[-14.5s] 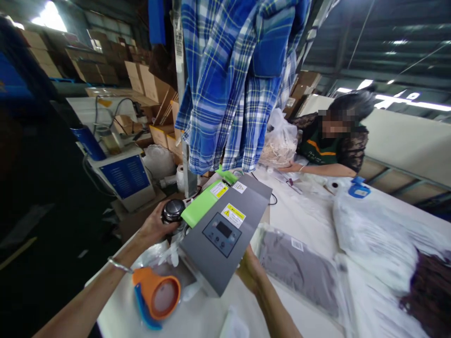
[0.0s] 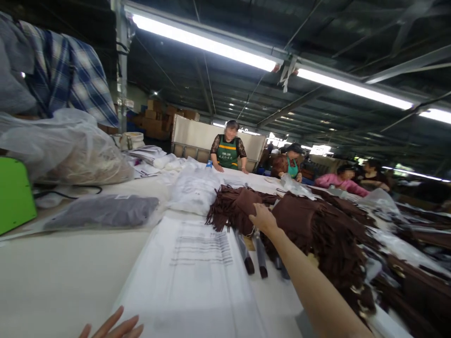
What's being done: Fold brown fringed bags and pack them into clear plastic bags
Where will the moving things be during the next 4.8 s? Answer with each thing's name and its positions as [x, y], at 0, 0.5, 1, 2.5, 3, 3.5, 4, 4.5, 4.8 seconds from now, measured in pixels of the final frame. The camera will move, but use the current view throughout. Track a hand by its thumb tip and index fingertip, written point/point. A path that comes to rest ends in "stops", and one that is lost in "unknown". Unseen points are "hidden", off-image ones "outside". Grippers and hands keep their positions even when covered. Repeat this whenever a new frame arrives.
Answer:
brown fringed bag: [248, 208] [245, 207] [267, 198] hidden hidden hidden hidden hidden hidden
right hand: [256, 215]/[257, 205] [254, 209]/[255, 207] [298, 168]/[297, 175] unknown

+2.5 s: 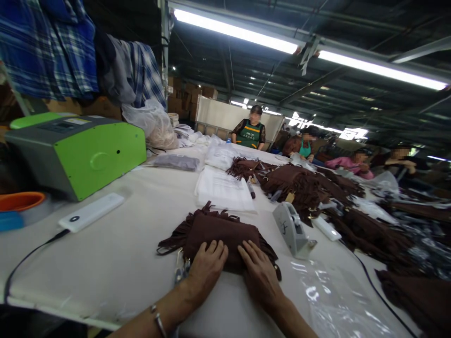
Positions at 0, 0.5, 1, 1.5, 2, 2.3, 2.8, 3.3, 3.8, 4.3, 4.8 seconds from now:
brown fringed bag: [220, 239] [223, 224] [248, 237] [236, 198] [229, 250] [232, 241] [236, 237] [232, 251] [230, 263] [222, 253] [219, 252]
left hand: [217, 258]/[226, 247] [182, 226]/[188, 228] unknown
right hand: [253, 268]/[238, 247] [259, 218]/[259, 218] [264, 203]/[270, 201] [283, 213]/[275, 211] [295, 275]/[281, 267] [227, 253]/[222, 231] [227, 226]/[229, 224] [224, 265]/[214, 249] [187, 279]/[184, 252] [207, 253]/[207, 228] [228, 247]/[229, 229]

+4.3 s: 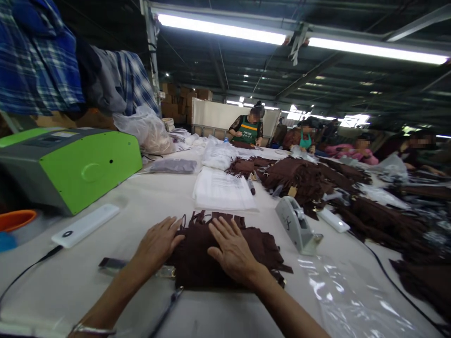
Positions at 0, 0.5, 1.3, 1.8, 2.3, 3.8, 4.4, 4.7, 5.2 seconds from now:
brown fringed bag: [222, 255] [219, 255] [218, 252] [222, 255] [217, 255] [212, 251] [215, 253] [216, 251] [211, 255]
left hand: [181, 236]/[183, 222] [224, 248]/[225, 227] [262, 270]/[269, 276] [264, 282]/[273, 287] [254, 249]/[257, 235] [246, 227]/[249, 224] [238, 218]/[240, 217] [242, 232]/[248, 230] [245, 259]/[241, 258]
right hand: [205, 257]/[204, 231] [228, 248]/[228, 230] [298, 307]/[272, 305] [281, 242]/[267, 240] [278, 233]/[263, 232] [232, 269]/[240, 237] [235, 246]/[240, 228] [270, 239]/[261, 234] [265, 273]/[256, 265]

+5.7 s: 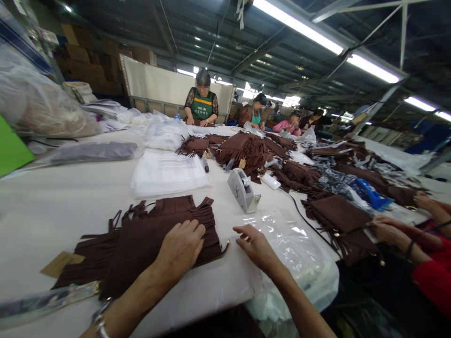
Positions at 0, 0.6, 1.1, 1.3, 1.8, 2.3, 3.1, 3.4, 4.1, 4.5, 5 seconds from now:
brown fringed bag: [155, 247] [155, 246] [154, 245] [153, 246] [162, 247] [162, 246] [163, 249] [167, 246] [156, 252] [153, 258] [145, 257]
left hand: [195, 236]/[198, 238] [197, 238]/[199, 239] [197, 239]/[199, 240] [196, 242]/[199, 242] [205, 231]/[203, 207] [209, 248]/[206, 221] [180, 231]/[182, 213] [188, 212]/[192, 212] [120, 253]/[129, 242] [59, 272]/[61, 262] [49, 288]/[46, 275]
right hand: [240, 239]/[232, 230] [235, 244]/[231, 243] [232, 231]/[232, 232] [224, 208]/[222, 209] [209, 202]/[212, 200] [202, 193]/[203, 195] [192, 222]/[193, 207] [197, 209]/[198, 201] [184, 236]/[183, 219] [116, 259]/[112, 235] [83, 280]/[57, 251]

